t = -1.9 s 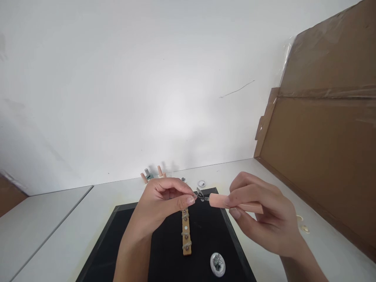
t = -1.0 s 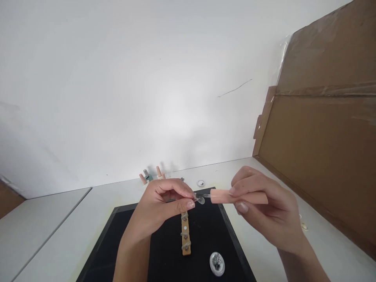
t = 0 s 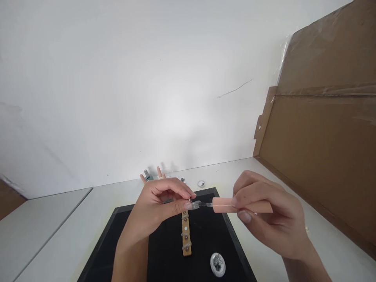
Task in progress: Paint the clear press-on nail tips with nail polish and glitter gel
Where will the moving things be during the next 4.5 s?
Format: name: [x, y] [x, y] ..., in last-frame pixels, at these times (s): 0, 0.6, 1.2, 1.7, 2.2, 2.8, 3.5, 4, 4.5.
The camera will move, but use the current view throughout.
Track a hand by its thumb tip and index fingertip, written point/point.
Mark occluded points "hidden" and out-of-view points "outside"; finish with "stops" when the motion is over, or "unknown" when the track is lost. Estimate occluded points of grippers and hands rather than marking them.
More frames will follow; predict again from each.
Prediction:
right hand: [235, 208]/[235, 215] [233, 207]/[229, 214] [233, 202]/[231, 212] [234, 200]/[234, 209] [231, 201]/[232, 209] [232, 205]/[232, 211] [230, 205]/[228, 210] [231, 206]/[227, 212] [232, 204]/[227, 209]

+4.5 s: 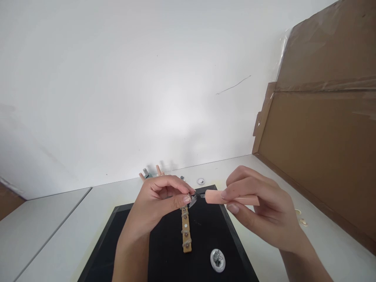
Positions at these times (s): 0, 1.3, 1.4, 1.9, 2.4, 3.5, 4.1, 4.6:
clear nail tip on metal holder: [192, 201] [192, 204] [192, 200] [192, 197] [194, 199] [196, 208] [200, 214] [199, 209]
left hand: [193, 196]/[189, 195] [194, 200]/[189, 198] [194, 200]/[190, 196] [192, 197]/[189, 195] [193, 201]/[193, 184] [193, 210]/[190, 200] [198, 214]/[192, 207] [196, 211]/[190, 202]
right hand: [225, 200]/[219, 204] [225, 200]/[224, 200] [225, 201]/[224, 202] [223, 200]/[224, 202] [225, 200]/[226, 202] [233, 192]/[230, 195] [229, 193]/[228, 200] [228, 195]/[228, 200]

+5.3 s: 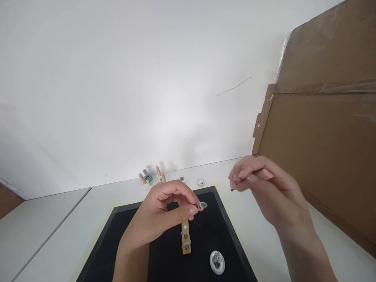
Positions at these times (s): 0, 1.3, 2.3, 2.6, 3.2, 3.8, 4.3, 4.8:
peach-handled nail polish brush: [253, 179] [236, 193] [235, 191] [234, 192] [237, 194] [239, 195] [244, 190] [249, 174]
clear nail tip on metal holder: [201, 206] [204, 197] [204, 189] [202, 189] [203, 189] [203, 189] [203, 191] [201, 193]
left hand: [198, 209]/[196, 207] [199, 196]/[193, 194] [201, 187]/[191, 188] [200, 186]/[190, 188] [200, 186]/[189, 188] [200, 186]/[190, 183] [202, 188]/[191, 183] [202, 188]/[192, 186]
right hand: [245, 172]/[240, 182] [207, 209]/[205, 202] [209, 199]/[210, 198] [206, 198]/[207, 198] [205, 198]/[205, 201] [206, 199]/[204, 201] [212, 201]/[212, 198] [265, 169]/[237, 162]

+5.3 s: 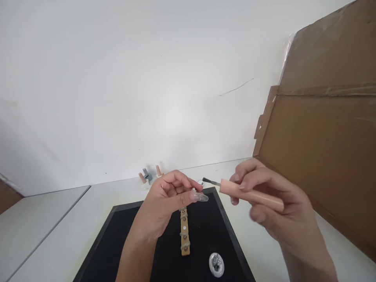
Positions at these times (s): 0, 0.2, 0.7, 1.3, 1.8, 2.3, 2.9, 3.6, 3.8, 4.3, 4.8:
peach-handled nail polish brush: [247, 194] [242, 192] [242, 195] [247, 194] [248, 195] [248, 193] [242, 173] [262, 184] [262, 181] [262, 174] [260, 170]
clear nail tip on metal holder: [200, 197] [200, 196] [200, 196] [199, 198] [198, 200] [190, 194] [162, 181] [178, 218] [183, 222] [188, 226] [187, 227]
left hand: [200, 191]/[191, 190] [202, 192]/[191, 191] [203, 191]/[191, 190] [201, 194]/[188, 195] [198, 195]/[187, 195] [194, 190]/[183, 192] [184, 195]/[173, 184] [189, 220]/[189, 218] [196, 224]/[197, 225] [214, 229]/[207, 227] [207, 221]/[203, 225]
right hand: [245, 210]/[241, 194] [230, 199]/[235, 192] [231, 202]/[232, 194] [234, 201]/[239, 195] [238, 200]/[241, 204] [241, 195]/[244, 203] [236, 175]/[246, 188] [256, 189]/[271, 199] [258, 187]/[272, 196] [260, 178]/[270, 189] [257, 173]/[266, 183]

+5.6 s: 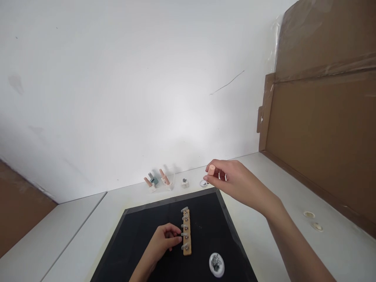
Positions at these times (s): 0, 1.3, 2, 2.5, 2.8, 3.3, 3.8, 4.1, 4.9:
peach-handled nail polish brush: [211, 172] [189, 179] [203, 174] [201, 195] [158, 230] [136, 226] [154, 209] [169, 193] [168, 198]
clear nail tip on metal holder: [186, 237] [182, 236] [150, 214] [174, 193] [189, 199] [194, 205] [202, 211] [203, 214] [206, 214]
left hand: [187, 237]/[182, 235] [174, 243]/[172, 245] [138, 221]/[142, 221] [134, 220]/[132, 221] [128, 228]/[131, 236] [130, 220]/[136, 232] [142, 222]/[149, 235] [149, 224]/[155, 231] [157, 219]/[167, 224]
right hand: [207, 175]/[215, 184] [183, 181]/[194, 192] [195, 175]/[207, 187] [194, 193]/[191, 213] [156, 234]/[145, 235] [133, 233]/[129, 230] [151, 213]/[148, 214] [166, 198]/[165, 194] [164, 199]/[162, 205]

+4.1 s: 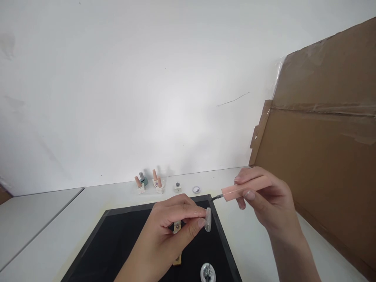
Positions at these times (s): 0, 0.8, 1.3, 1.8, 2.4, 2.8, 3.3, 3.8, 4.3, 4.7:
peach-handled nail polish brush: [243, 188] [242, 192] [241, 202] [239, 188] [241, 184] [222, 220] [220, 247] [216, 252] [216, 249] [216, 247]
clear nail tip on metal holder: [208, 219] [214, 217] [212, 209] [213, 211] [211, 210] [172, 185] [163, 179] stops
left hand: [205, 218]/[213, 225] [207, 214]/[218, 220] [201, 210]/[217, 209] [202, 209]/[217, 210] [199, 208]/[212, 211] [166, 190]/[171, 188] [163, 186]/[165, 185] [165, 187]/[168, 186] stops
right hand: [243, 191]/[236, 188] [236, 193]/[237, 198] [231, 206]/[235, 211] [234, 188]/[234, 194] [235, 185]/[235, 188] [224, 231]/[217, 237] [224, 260]/[222, 264] [221, 260]/[219, 261] [220, 255]/[218, 257] [221, 251]/[218, 256]

